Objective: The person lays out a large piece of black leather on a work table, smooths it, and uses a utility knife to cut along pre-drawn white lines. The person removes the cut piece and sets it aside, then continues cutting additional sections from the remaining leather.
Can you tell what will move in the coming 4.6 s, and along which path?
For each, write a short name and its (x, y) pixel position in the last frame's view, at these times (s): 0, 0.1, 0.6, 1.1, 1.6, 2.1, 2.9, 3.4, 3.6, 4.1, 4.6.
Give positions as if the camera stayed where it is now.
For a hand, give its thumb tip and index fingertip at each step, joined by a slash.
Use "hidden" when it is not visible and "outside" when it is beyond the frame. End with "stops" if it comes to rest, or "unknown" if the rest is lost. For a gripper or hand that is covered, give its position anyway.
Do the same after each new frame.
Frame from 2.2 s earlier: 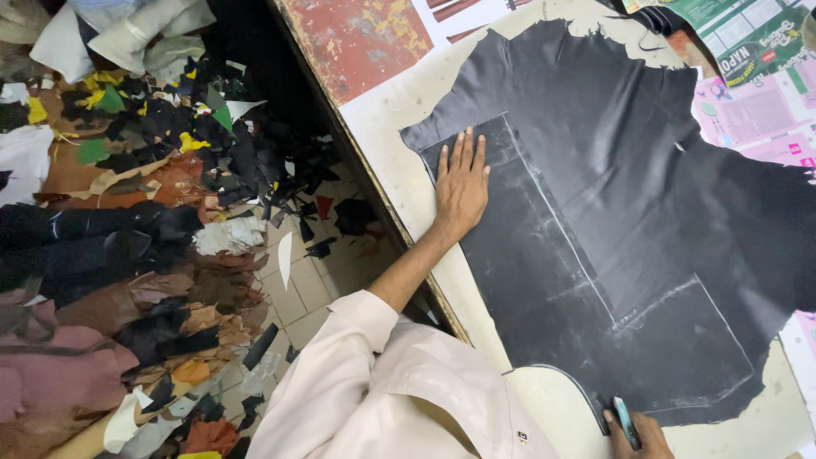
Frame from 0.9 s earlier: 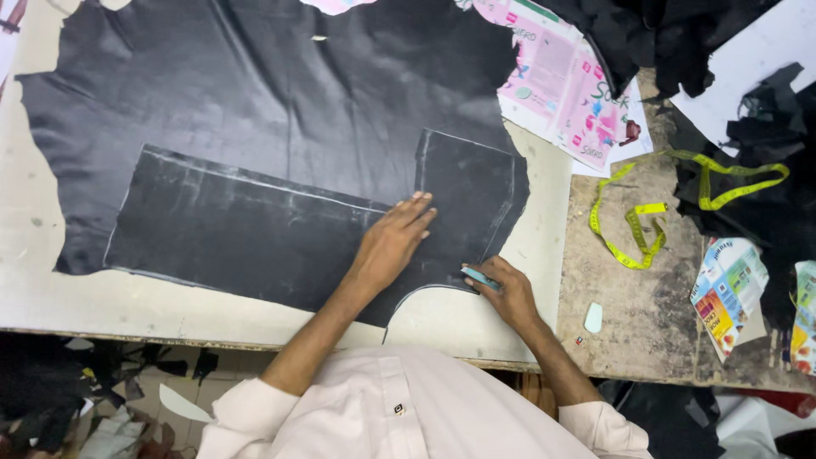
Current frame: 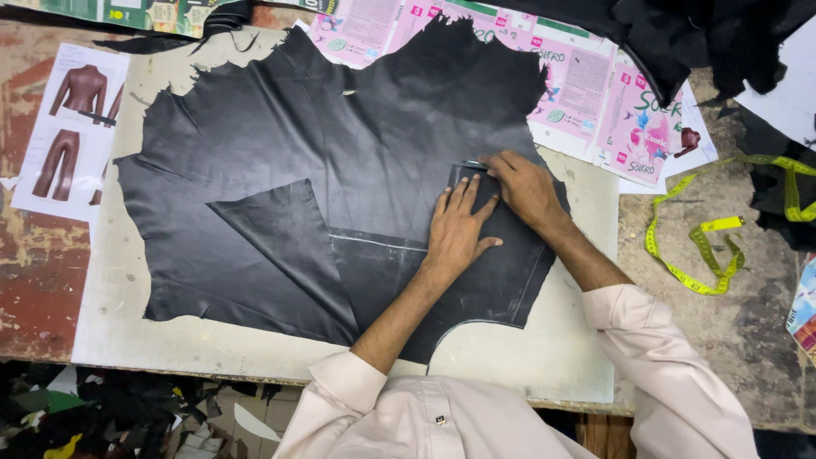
chalk-marked black leather panel: (383, 280) (383, 280) (383, 280) (383, 280) (383, 280) (375, 268) (342, 291) (358, 267) (374, 283) stops
teal utility knife: (474, 164) (469, 163) (465, 164) (590, 190) (539, 212) (396, 285) (400, 282) (400, 279) (400, 279) (401, 281) (284, 197)
left hand: (500, 243)/(496, 197) (500, 243)/(493, 195) (480, 228)/(493, 194) (505, 245)/(498, 195) (427, 252)/(431, 207) (346, 229)/(319, 218) (245, 307)/(224, 297) (299, 227)/(245, 216) (294, 222)/(233, 210) (300, 222)/(233, 208) (305, 221)/(230, 200)
right hand: (496, 173)/(486, 157) (487, 169)/(477, 156) (492, 180)/(474, 160) (607, 203)/(591, 186) (547, 224)/(542, 202) (392, 313)/(381, 272) (394, 309)/(384, 269) (396, 306)/(387, 266) (396, 306)/(386, 265) (397, 304)/(386, 266) (298, 203)/(275, 187)

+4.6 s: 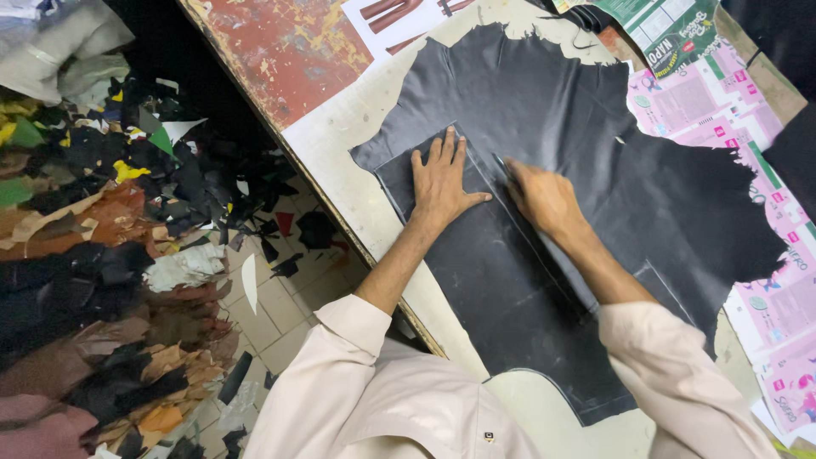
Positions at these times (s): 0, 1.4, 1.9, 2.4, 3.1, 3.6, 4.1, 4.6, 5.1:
chalk-marked black leather panel: (516, 280) (516, 280) (516, 280) (516, 280) (516, 280) (516, 280) (515, 300) (531, 312) (544, 315)
teal utility knife: (506, 172) (537, 237) (581, 303) (602, 326) (617, 283) (589, 341) (594, 357) (614, 408) (613, 395)
left hand: (489, 199)/(460, 137) (485, 198)/(457, 128) (489, 196)/(459, 124) (487, 196)/(459, 125) (476, 202)/(449, 133) (468, 203)/(446, 133) (475, 197)/(450, 129) stops
right hand: (511, 186)/(508, 160) (535, 247)/(528, 224) (577, 310)/(568, 285) (604, 338)/(589, 311) (608, 306)/(588, 298) (597, 345)/(594, 317) (611, 363)/(607, 349) (609, 404)/(619, 389) (605, 397)/(621, 383)

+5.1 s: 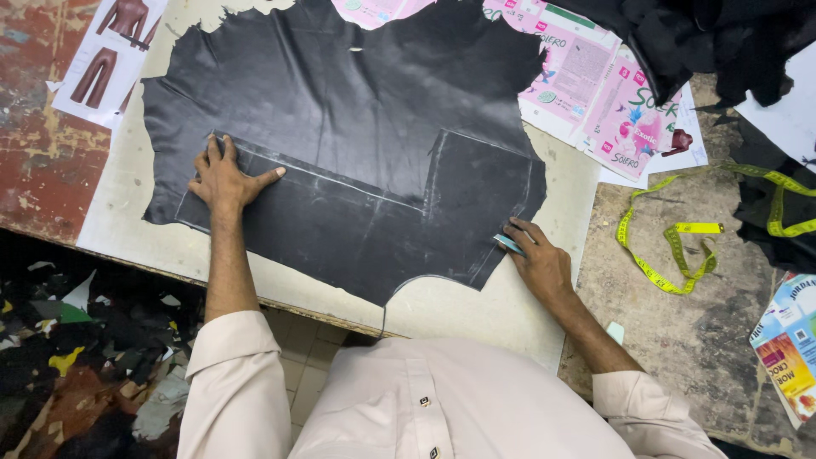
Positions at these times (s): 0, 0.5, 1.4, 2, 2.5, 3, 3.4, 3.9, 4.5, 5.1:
chalk-marked black leather panel: (354, 236) (354, 236) (354, 236) (354, 236) (354, 236) (354, 236) (354, 236) (354, 236) (354, 236) (322, 222)
teal utility knife: (509, 244) (486, 186) (447, 152) (450, 131) (446, 106) (442, 95) (452, 91) (471, 77) (456, 122) (417, 222)
left hand: (290, 174)/(227, 132) (290, 170)/(224, 128) (466, 253)/(455, 219) (469, 257)/(458, 216) (468, 255)/(459, 215) (466, 253)/(458, 214) (465, 252)/(456, 212) (466, 247)/(457, 206) (466, 237)/(457, 199) (244, 164)/(252, 143)
right hand: (505, 250)/(508, 230) (498, 195)/(490, 179) (450, 185)/(432, 189) (457, 160)/(440, 166) (455, 135)/(442, 138) (447, 124)/(437, 125) (449, 120)/(440, 120) (461, 98)/(452, 100) (474, 134)/(463, 122) (402, 224)/(409, 210)

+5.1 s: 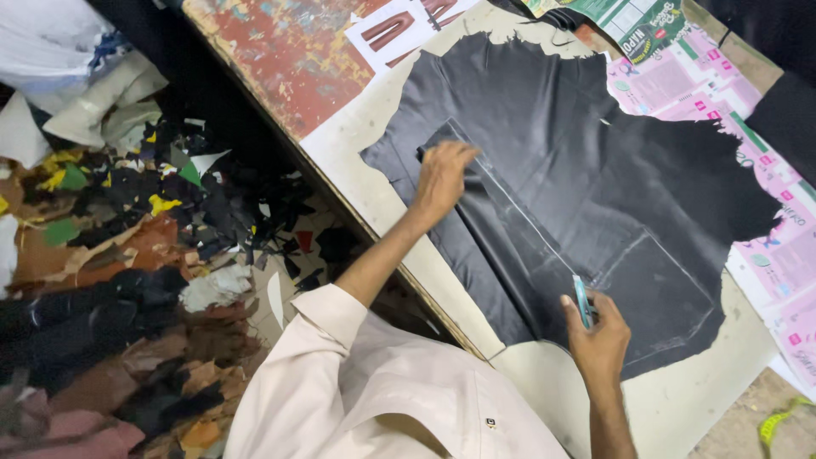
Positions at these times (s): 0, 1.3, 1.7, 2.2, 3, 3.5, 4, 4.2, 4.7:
chalk-marked black leather panel: (535, 261) (504, 252) (500, 249) (500, 249) (491, 241) (494, 250) (494, 257) (498, 259) (455, 267)
teal utility knife: (583, 302) (412, 206) (443, 157) (437, 169) (572, 402) (655, 382) (636, 402) (631, 411) (572, 362)
left hand: (463, 164)/(481, 153) (476, 167)/(480, 172) (469, 165)/(478, 173) (470, 170)/(480, 179) (464, 178)/(480, 159) (461, 167)/(466, 156) (444, 160)/(451, 143) (439, 160)/(446, 143) (422, 161)/(429, 144)
right hand: (567, 296)/(580, 287) (404, 213)/(423, 198) (439, 158)/(456, 149) (423, 176)/(440, 171) (563, 370)/(580, 402) (643, 363)/(652, 384) (612, 384)/(639, 402) (611, 400)/(640, 413) (577, 387)/(608, 358)

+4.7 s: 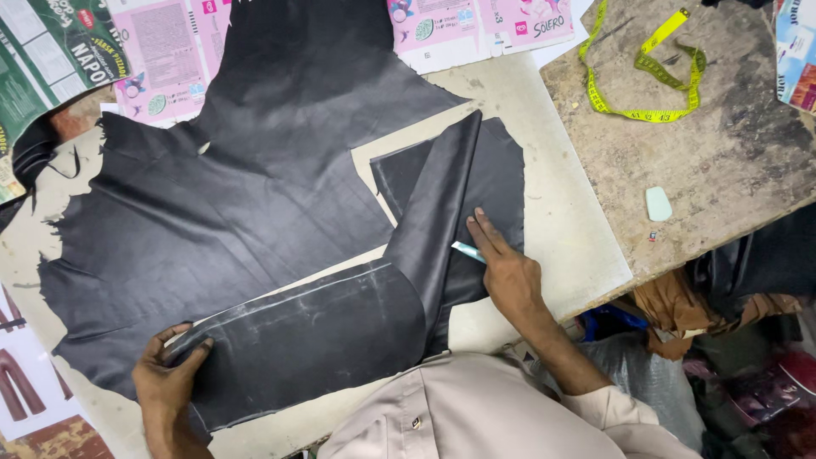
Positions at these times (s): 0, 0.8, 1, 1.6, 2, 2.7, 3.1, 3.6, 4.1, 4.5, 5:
large black leather hide: (242, 204) (242, 204) (242, 204) (242, 204) (242, 204) (242, 204) (242, 204) (242, 204) (242, 204) (230, 197) (282, 265)
chalk-marked black leather panel: (344, 325) (329, 308) (331, 295) (433, 206) (416, 196) (542, 187) (688, 24) outside stops
teal utility knife: (469, 252) (434, 330) (506, 318) (560, 410) (513, 436) (680, 402) (722, 301) (604, 263) (599, 141) (586, 124) (586, 124)
left hand: (207, 345)/(188, 328) (203, 350)/(186, 336) (198, 363)/(190, 343) (409, 280)/(352, 245) (389, 297)/(344, 268) (704, 271)/(686, 226) outside outside (118, 333)/(71, 368) (122, 350)/(116, 363) (154, 423)/(148, 428)
right hand: (494, 254)/(474, 218) (443, 322)/(429, 300) (501, 312)/(494, 291) (553, 398)/(554, 382) (517, 431)/(518, 413) (677, 401)/(685, 387) (719, 303)/(719, 288) (604, 261)/(600, 246) (517, 121)/(529, 94) (370, 200)/(387, 189) (416, 249)/(402, 229)

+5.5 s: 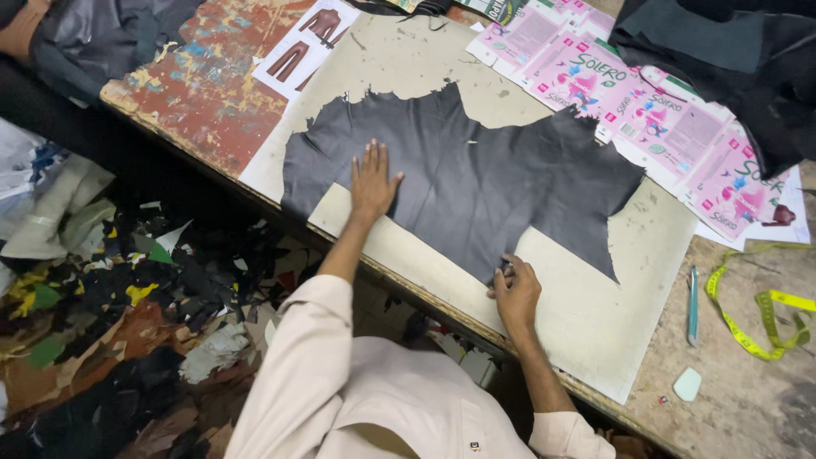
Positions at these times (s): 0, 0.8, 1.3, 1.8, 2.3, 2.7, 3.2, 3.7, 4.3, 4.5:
left hand: (411, 165)/(383, 129) (336, 143)/(318, 114) (331, 146)/(312, 127) (322, 149)/(317, 151) (306, 151)/(303, 149) (309, 139)/(303, 145) (354, 137)/(336, 101) (358, 120)/(358, 108) (361, 120)/(359, 101) (358, 119)/(356, 100)
right hand: (497, 270)/(503, 254) (487, 279)/(488, 261) (427, 229)/(442, 195) (491, 216)/(529, 201) (492, 219)/(533, 205) (421, 192)/(467, 176) (327, 212)/(336, 171) (353, 219)/(351, 174) (456, 48)/(448, 23) (472, 16)/outside

